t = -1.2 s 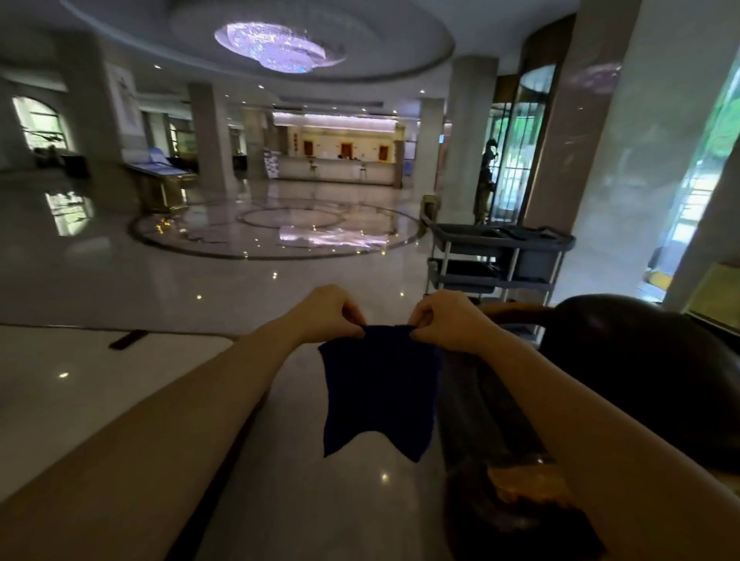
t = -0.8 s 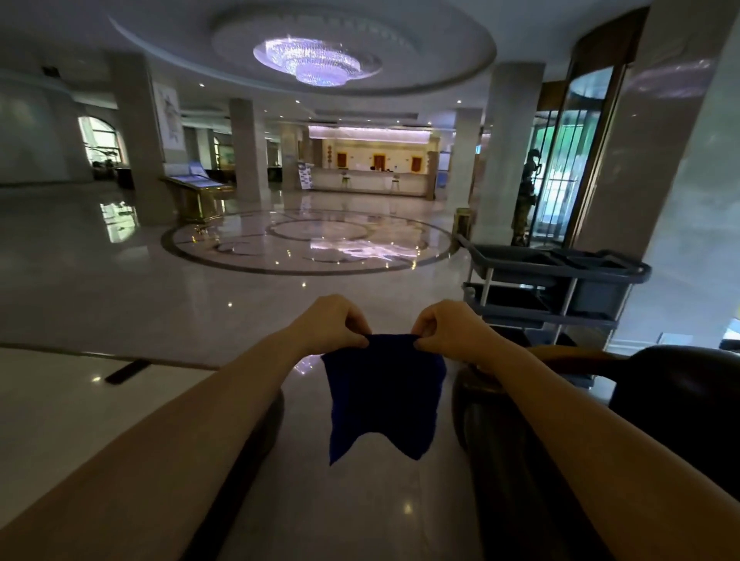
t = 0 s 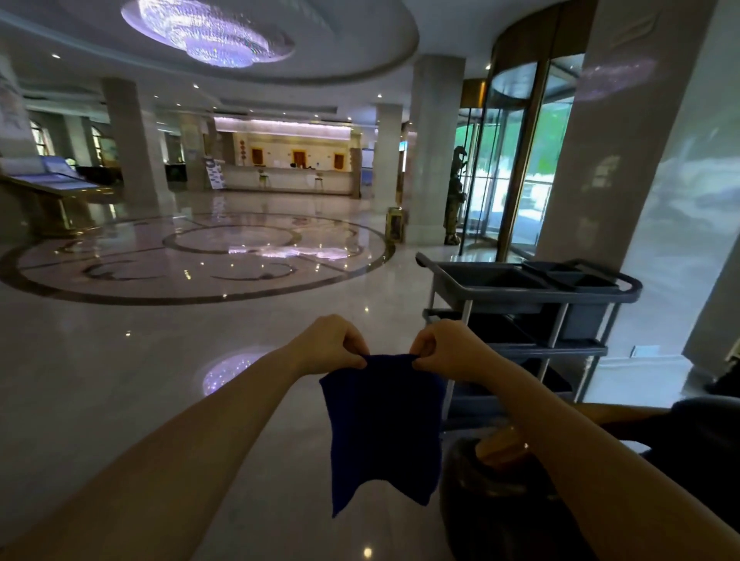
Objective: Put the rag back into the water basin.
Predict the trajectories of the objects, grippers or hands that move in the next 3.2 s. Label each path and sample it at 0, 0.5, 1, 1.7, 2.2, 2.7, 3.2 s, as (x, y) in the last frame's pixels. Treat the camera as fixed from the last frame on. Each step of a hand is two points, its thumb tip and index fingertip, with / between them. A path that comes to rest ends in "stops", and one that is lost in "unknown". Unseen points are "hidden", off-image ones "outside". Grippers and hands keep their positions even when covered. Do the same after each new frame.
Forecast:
dark blue rag: (383, 426) (375, 279) (402, 236) (461, 224) (482, 243) (472, 282) (472, 288)
left hand: (364, 357)/(369, 352) (367, 254)/(371, 254) (400, 218)/(403, 218) (459, 212)/(462, 212) (484, 234)/(487, 235) (475, 275)/(478, 277) (477, 281)/(480, 282)
right hand: (410, 357)/(407, 355) (393, 260)/(392, 257) (419, 224)/(420, 223) (474, 216)/(474, 216) (495, 238)/(496, 238) (484, 281)/(485, 281) (484, 288)/(485, 288)

